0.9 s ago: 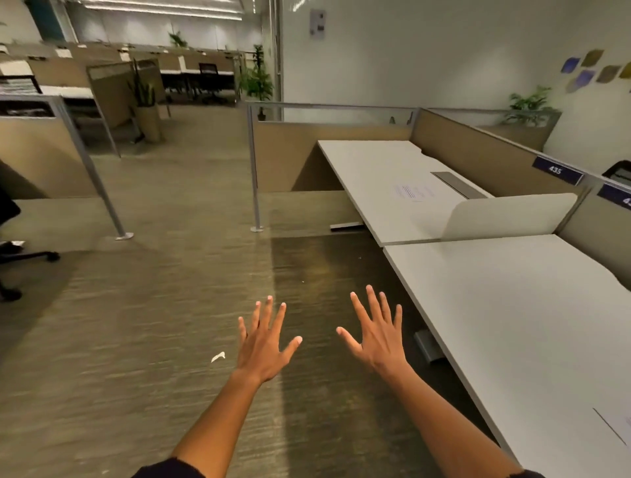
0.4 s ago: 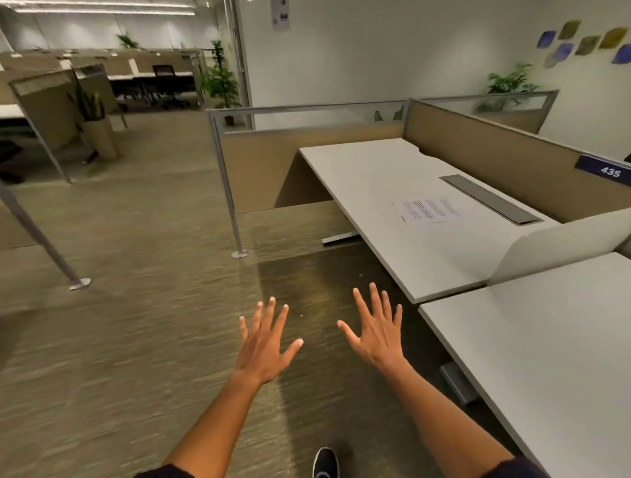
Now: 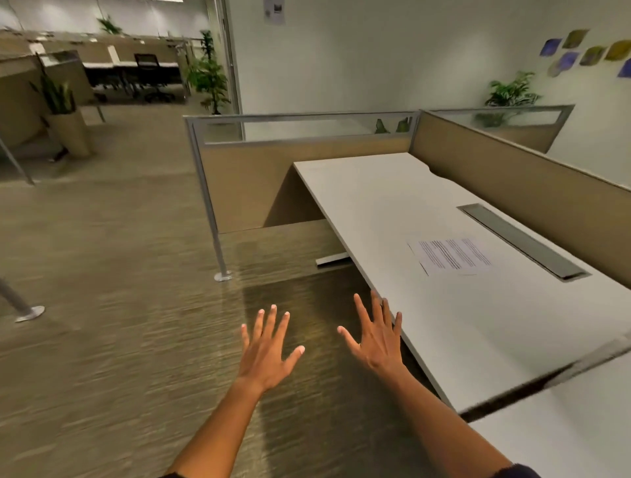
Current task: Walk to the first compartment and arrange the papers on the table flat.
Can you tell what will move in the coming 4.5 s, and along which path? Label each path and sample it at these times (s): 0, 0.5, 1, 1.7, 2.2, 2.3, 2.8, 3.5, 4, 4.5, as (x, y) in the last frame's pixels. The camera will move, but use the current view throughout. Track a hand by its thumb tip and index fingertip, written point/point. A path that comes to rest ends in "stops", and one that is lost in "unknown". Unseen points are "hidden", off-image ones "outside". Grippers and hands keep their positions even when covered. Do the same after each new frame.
printed white paper sheet: (451, 254) (451, 254) (451, 254) (451, 254) (449, 250) (451, 252) (453, 250) (451, 250) (443, 231) (421, 222)
left hand: (302, 345)/(285, 311) (303, 248)/(299, 230) (354, 228)/(358, 213) (401, 234)/(414, 229) (402, 230)/(417, 227) (403, 231)/(418, 228) (406, 232)/(420, 230) (404, 231)/(420, 228) (412, 210)/(412, 210) (392, 206)/(394, 206)
right hand: (342, 325)/(359, 293) (333, 244)/(353, 228) (384, 235)/(410, 233) (423, 241)/(449, 251) (425, 229)/(450, 240) (429, 234)/(451, 246) (433, 234)/(454, 249) (441, 252)/(443, 256) (429, 243)/(429, 241) (411, 228)/(411, 229)

